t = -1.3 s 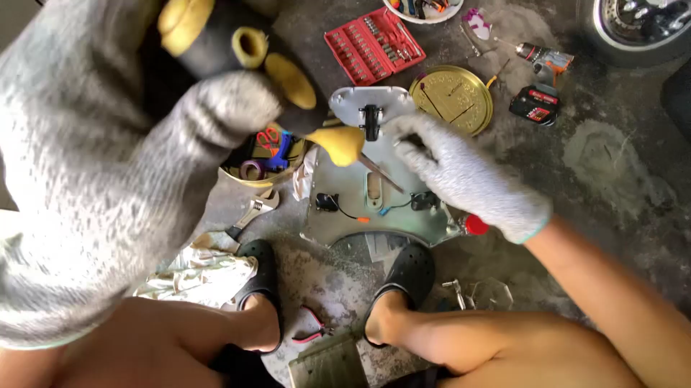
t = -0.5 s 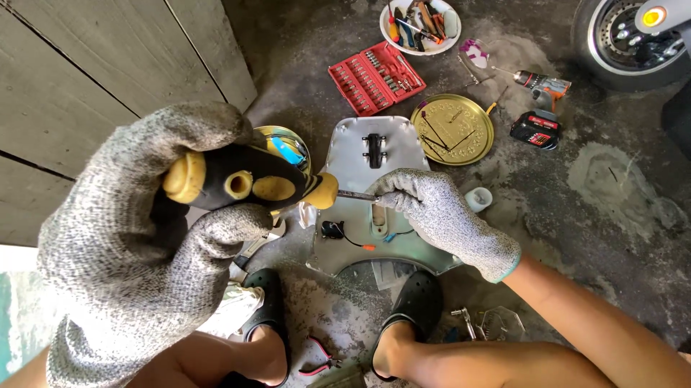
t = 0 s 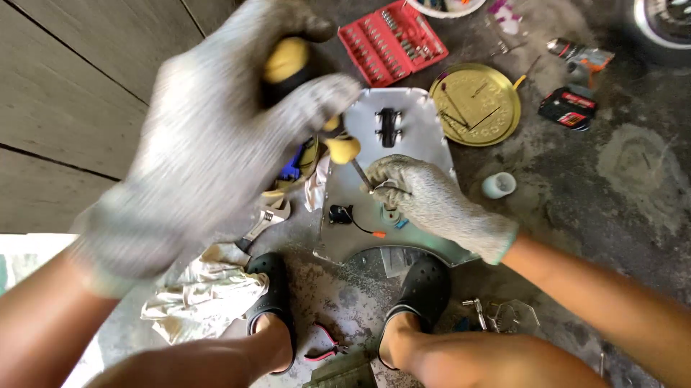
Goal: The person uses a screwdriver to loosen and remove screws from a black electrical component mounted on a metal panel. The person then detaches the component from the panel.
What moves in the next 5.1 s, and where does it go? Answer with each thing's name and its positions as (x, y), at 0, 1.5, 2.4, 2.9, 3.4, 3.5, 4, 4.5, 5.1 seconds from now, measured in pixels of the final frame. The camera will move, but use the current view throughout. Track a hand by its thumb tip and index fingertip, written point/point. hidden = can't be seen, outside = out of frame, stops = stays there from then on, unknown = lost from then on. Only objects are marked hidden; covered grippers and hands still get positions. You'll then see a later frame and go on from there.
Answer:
yellow and black screwdriver: (329, 127) (348, 152) (352, 155) (355, 157) (347, 156) stops
left hand: (347, 89)/(327, 30) (342, 134)/(347, 124) (344, 144)/(358, 125) (373, 119)/(350, 121) (341, 140)/(355, 124) (350, 136)/(356, 127) (352, 132)/(338, 130) (361, 129)/(336, 132) (350, 140)/(349, 132)
right hand: (375, 198)/(371, 191) (351, 194)/(347, 191) (350, 195)/(344, 192) (352, 197)/(353, 194) (348, 196)/(342, 192) (349, 194)/(341, 193) (347, 198)/(348, 195) stops

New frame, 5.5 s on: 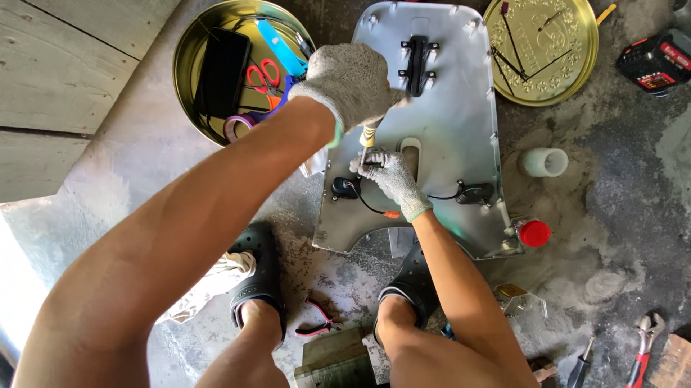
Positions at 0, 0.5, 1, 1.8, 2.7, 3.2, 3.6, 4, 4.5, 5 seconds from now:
yellow and black screwdriver: (370, 127) (368, 123) (369, 127) (369, 123) (368, 128) (370, 124) (366, 124) (300, 207) (246, 120) (443, 14)
left hand: (395, 114)/(366, 108) (372, 113)/(364, 96) (377, 117)/(373, 105) (391, 107)/(357, 101) (382, 112)/(360, 107) (388, 118)/(364, 97) (387, 115)/(371, 101) (291, 166)/(287, 174) (179, 27)/(247, 59) outside
right hand: (358, 170)/(355, 164) (355, 173)/(354, 167) (359, 170)/(356, 165) (357, 172)/(354, 165) (357, 171)/(354, 168) (358, 170)/(355, 165) (359, 167)/(355, 163) (460, 206)/(470, 190) (442, 177)/(465, 148) (381, 131)/(423, 103)

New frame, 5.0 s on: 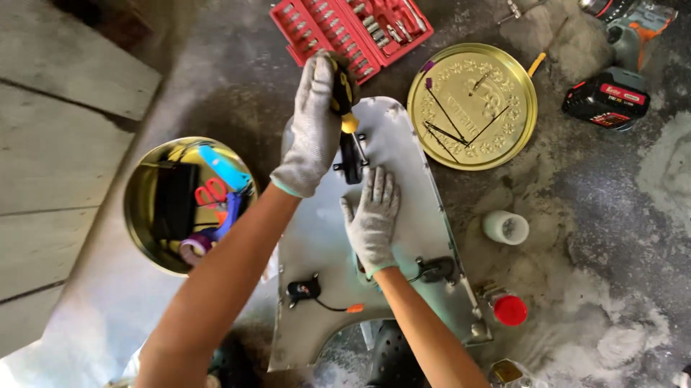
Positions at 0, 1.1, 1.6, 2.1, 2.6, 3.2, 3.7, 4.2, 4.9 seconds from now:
yellow and black screwdriver: (345, 110) (348, 110) (355, 111) (367, 109) (358, 109) (365, 113) (364, 108) stops
left hand: (318, 65)/(337, 66) (331, 65)/(340, 69) (338, 57)/(350, 61) (393, 85)/(375, 59) (358, 86)/(374, 75) (377, 87)/(371, 66) (386, 70)/(371, 58) (368, 87)/(373, 79) (382, 74)/(337, 77)
right hand: (341, 200)/(372, 168) (339, 201)/(371, 172) (340, 203)/(371, 173) (339, 203)/(371, 173) (339, 200)/(370, 171) (342, 201)/(356, 173) stops

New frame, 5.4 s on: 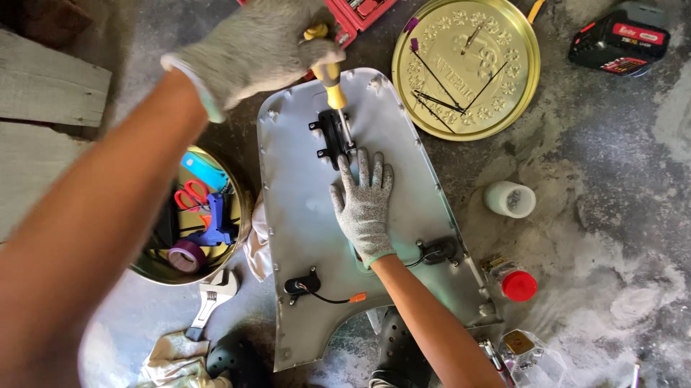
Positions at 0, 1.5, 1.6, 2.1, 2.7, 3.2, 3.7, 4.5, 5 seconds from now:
yellow and black screwdriver: (333, 87) (330, 79) (332, 78) (337, 78) (320, 75) (313, 84) (280, 81) (287, 94) (286, 100)
left hand: (339, 60)/(339, 41) (355, 54)/(312, 20) (350, 65)/(316, 29) (345, 112)/(351, 88) (342, 119)/(344, 107) (338, 121)/(340, 113) (314, 116)/(312, 115) (309, 127)/(310, 126) (282, 115)/(301, 101)

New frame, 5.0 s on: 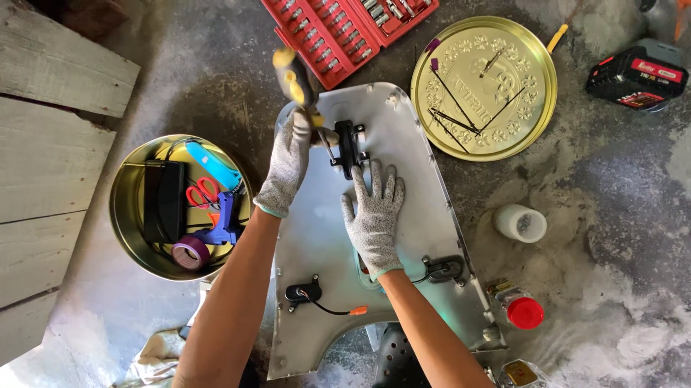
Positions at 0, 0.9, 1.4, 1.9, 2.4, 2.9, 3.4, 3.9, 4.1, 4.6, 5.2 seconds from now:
yellow and black screwdriver: (309, 107) (320, 100) (318, 98) (319, 101) (325, 99) (317, 100) (313, 105) (327, 92) (326, 92) (311, 103) (319, 95)
left hand: (304, 121)/(323, 109) (322, 117)/(330, 101) (344, 105)/(309, 102) (333, 120)/(337, 106) (335, 125)/(339, 101) (331, 119)/(325, 100) (329, 117)/(333, 92) (346, 113)/(325, 99) (331, 107)/(338, 92) (334, 117)/(326, 102) (342, 117)/(331, 107)

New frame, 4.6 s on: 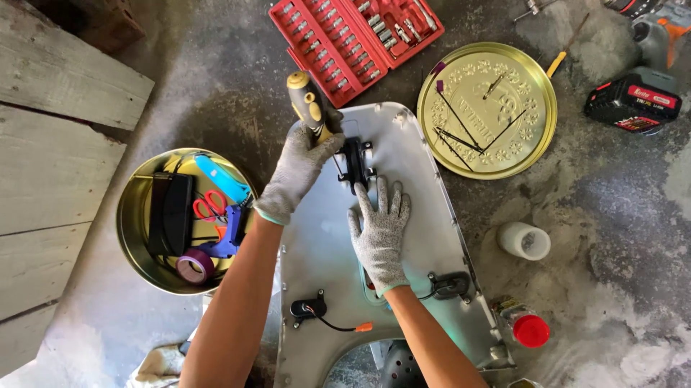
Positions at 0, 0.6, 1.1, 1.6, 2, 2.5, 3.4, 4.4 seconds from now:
yellow and black screwdriver: (318, 125) (326, 118) (331, 121) (314, 129) (325, 127) (321, 122) (311, 108) (310, 90)
left hand: (341, 140)/(333, 125) (348, 140)/(338, 129) (344, 152)/(338, 134) (338, 149)/(337, 138) (342, 156)/(339, 145) (338, 153)/(347, 145) (336, 146)/(333, 137) (334, 120)/(326, 109)

